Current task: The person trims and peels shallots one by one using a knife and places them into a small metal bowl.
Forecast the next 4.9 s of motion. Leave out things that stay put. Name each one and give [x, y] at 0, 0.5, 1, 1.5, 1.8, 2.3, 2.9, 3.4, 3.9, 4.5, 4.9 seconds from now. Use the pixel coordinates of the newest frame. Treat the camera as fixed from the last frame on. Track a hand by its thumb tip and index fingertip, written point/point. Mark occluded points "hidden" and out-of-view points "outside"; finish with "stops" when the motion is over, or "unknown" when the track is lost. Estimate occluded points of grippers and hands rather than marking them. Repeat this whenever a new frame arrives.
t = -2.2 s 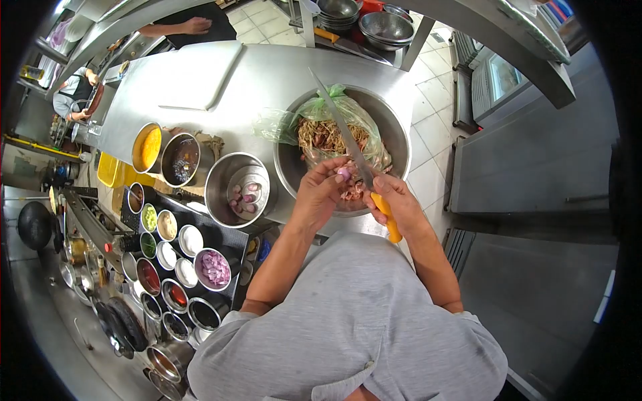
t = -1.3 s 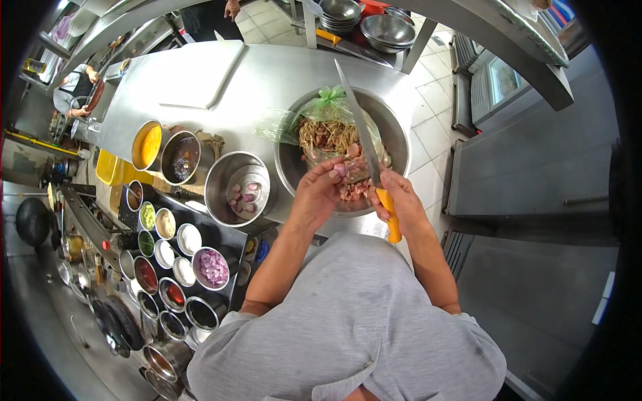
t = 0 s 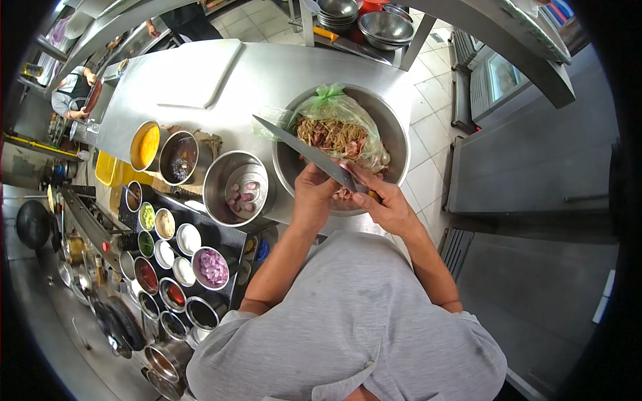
long knife with yellow handle: [329, 167] [336, 161] [336, 165] [337, 164] [349, 159] [359, 152] [351, 160] [327, 172] [363, 159] [369, 152] [374, 152]
small purple shallot: [342, 165] [338, 172] [336, 173] [337, 172] [342, 168] [338, 168] [337, 165] [339, 167] [340, 172] [320, 170] hidden
left hand: [340, 175]/[335, 162] [343, 178]/[334, 166] [343, 177]/[333, 165] [343, 178]/[333, 167] [342, 175]/[335, 162] [333, 170]/[333, 159] [332, 169]/[333, 157] [332, 173]/[335, 161] [333, 172]/[340, 159] [312, 170]/[300, 141] [234, 170]/[236, 171]
right hand: [355, 197]/[351, 168] [362, 190]/[354, 166] [357, 195]/[351, 172] [356, 193]/[351, 170] [367, 182]/[352, 168] [376, 176]/[362, 161] [367, 183]/[363, 168] [356, 202]/[352, 167] [375, 182]/[364, 162] [381, 174]/[375, 157] [385, 170]/[376, 156]

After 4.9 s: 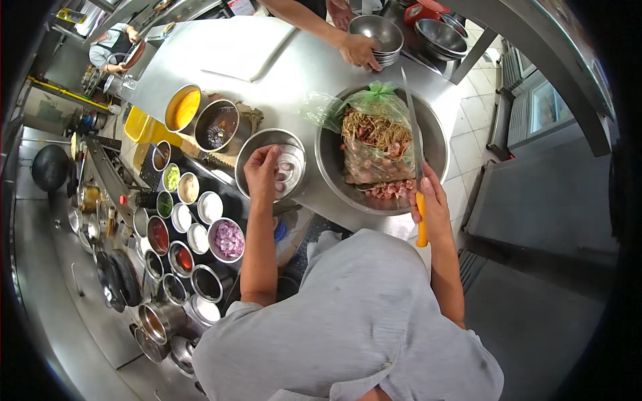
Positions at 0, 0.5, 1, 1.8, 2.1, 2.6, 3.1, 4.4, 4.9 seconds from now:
long knife with yellow handle: [418, 157] [424, 161] [421, 165] [405, 176] [404, 172] [385, 172] [388, 178] [382, 161] [381, 162]
left hand: [275, 147]/[276, 149] [328, 150]/[326, 149] [363, 134]/[360, 125] [354, 155]/[346, 141] [347, 150]/[342, 144] [352, 149]/[345, 140] [353, 150]/[346, 140] [377, 157]/[379, 145] [378, 163]/[376, 151]
right hand: [426, 177]/[419, 162] [433, 181]/[424, 168] [418, 193]/[420, 175] [403, 194]/[404, 177] [408, 192]/[403, 180] [398, 191]/[403, 195] [403, 195]/[407, 199] [400, 191]/[399, 164] [406, 194]/[404, 166]

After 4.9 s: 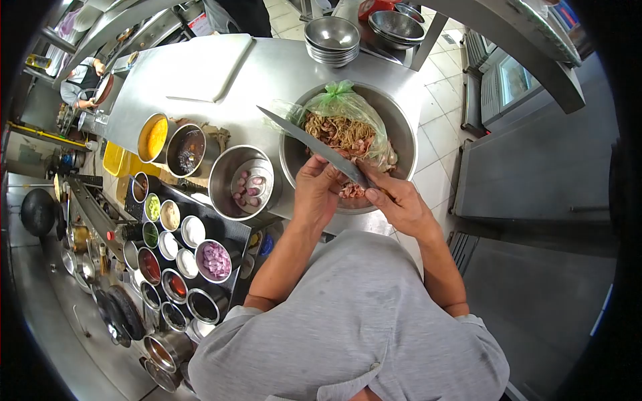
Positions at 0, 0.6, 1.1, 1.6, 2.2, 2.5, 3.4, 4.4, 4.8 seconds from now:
long knife with yellow handle: [339, 162] [344, 161] [346, 161] [349, 160] [360, 151] [359, 153] [365, 165] [345, 162] [364, 165]
left hand: [336, 164]/[334, 153] [344, 167]/[341, 158] [349, 172]/[340, 159] [350, 173]/[341, 159] [346, 164]/[346, 150] [354, 166]/[353, 151] [341, 160]/[344, 149] [346, 166]/[346, 156] [349, 172]/[351, 157]
right hand: [368, 191]/[364, 163] [371, 191]/[363, 168] [368, 189]/[358, 165] [368, 185]/[354, 163] [382, 176]/[363, 161] [379, 176]/[362, 162] [377, 183]/[369, 160] [367, 191]/[358, 161] [381, 185]/[362, 164]

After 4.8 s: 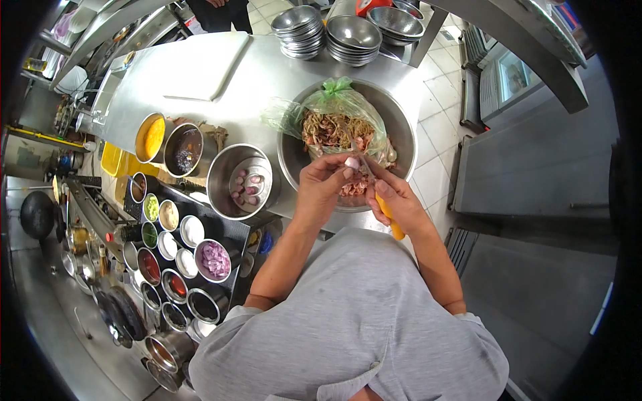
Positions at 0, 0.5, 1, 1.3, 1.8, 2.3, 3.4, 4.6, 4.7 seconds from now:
long knife with yellow handle: [363, 163] [363, 169] [361, 148] [361, 149] [373, 148] [377, 149] [339, 167] stops
small purple shallot: [352, 162] [352, 163] [347, 164] [346, 162] [342, 161] [339, 159] [349, 163] stops
left hand: [348, 170]/[350, 156] [348, 173]/[349, 153] [344, 169]/[345, 150] [343, 167]/[346, 149] [338, 164]/[344, 147] [335, 160]/[343, 147] [336, 164]/[347, 160] [343, 166]/[345, 150] [343, 167]/[344, 152]
right hand: [380, 184]/[362, 162] [376, 185]/[361, 160] [384, 181]/[364, 161] [384, 180]/[363, 161] [392, 171]/[369, 154] [392, 168]/[376, 154] [367, 195]/[358, 164] [367, 191]/[365, 154] [363, 196]/[360, 160]

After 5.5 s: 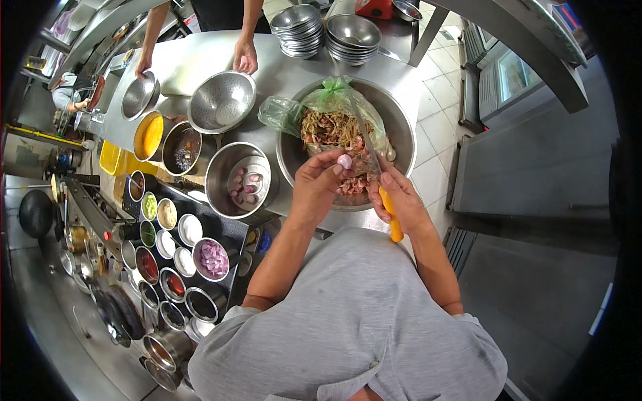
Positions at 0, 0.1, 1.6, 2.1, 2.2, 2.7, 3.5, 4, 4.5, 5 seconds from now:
long knife with yellow handle: [371, 155] [367, 148] [381, 149] [385, 151] [382, 152] [355, 166] [357, 162] [362, 162] [370, 171] [348, 157]
small purple shallot: hidden hidden hidden hidden hidden [323, 156] [334, 158] [329, 149] [321, 144] [338, 157]
left hand: [339, 167]/[342, 152] [337, 164]/[341, 151] [356, 162]/[357, 153] [353, 147]/[349, 140] [351, 147]/[346, 143] [333, 154]/[327, 145] [342, 156]/[335, 146] [342, 152]/[336, 134] [315, 144]/[319, 135] [337, 152]/[335, 139]
right hand: [384, 174]/[371, 154] [384, 176]/[370, 154] [396, 170]/[381, 166] [386, 173]/[383, 154] [385, 171]/[380, 157] [368, 182]/[372, 178] [370, 178]/[374, 173] [368, 174]/[371, 172] [376, 188]/[373, 179] [373, 175]/[366, 156]

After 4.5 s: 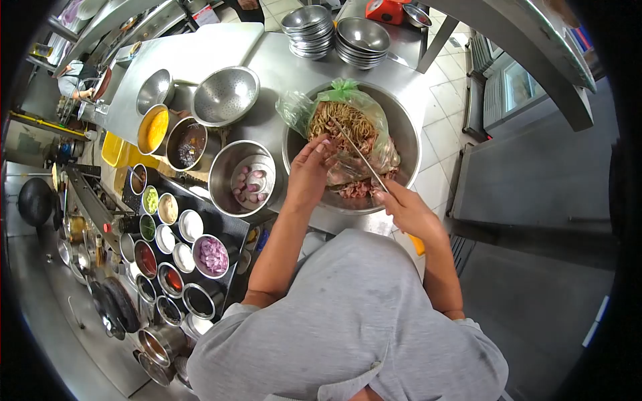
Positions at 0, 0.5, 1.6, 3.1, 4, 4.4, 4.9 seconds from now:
long knife with yellow handle: [375, 176] [355, 161] [355, 163] [367, 158] [374, 176] [341, 166] [366, 171]
small purple shallot: [328, 146] [345, 161] [351, 169] [352, 166] [342, 158] [350, 160] [357, 165]
left hand: [322, 146]/[326, 138] [345, 156]/[343, 143] [358, 174]/[350, 158] [342, 166]/[346, 157] [334, 162]/[342, 151] [346, 169]/[349, 159] [349, 173]/[352, 162]
right hand: [381, 193]/[378, 184] [380, 181]/[373, 161] [374, 188]/[366, 169] [390, 178]/[368, 167] [383, 184]/[376, 181] [369, 195]/[368, 159] [380, 191]/[369, 170]

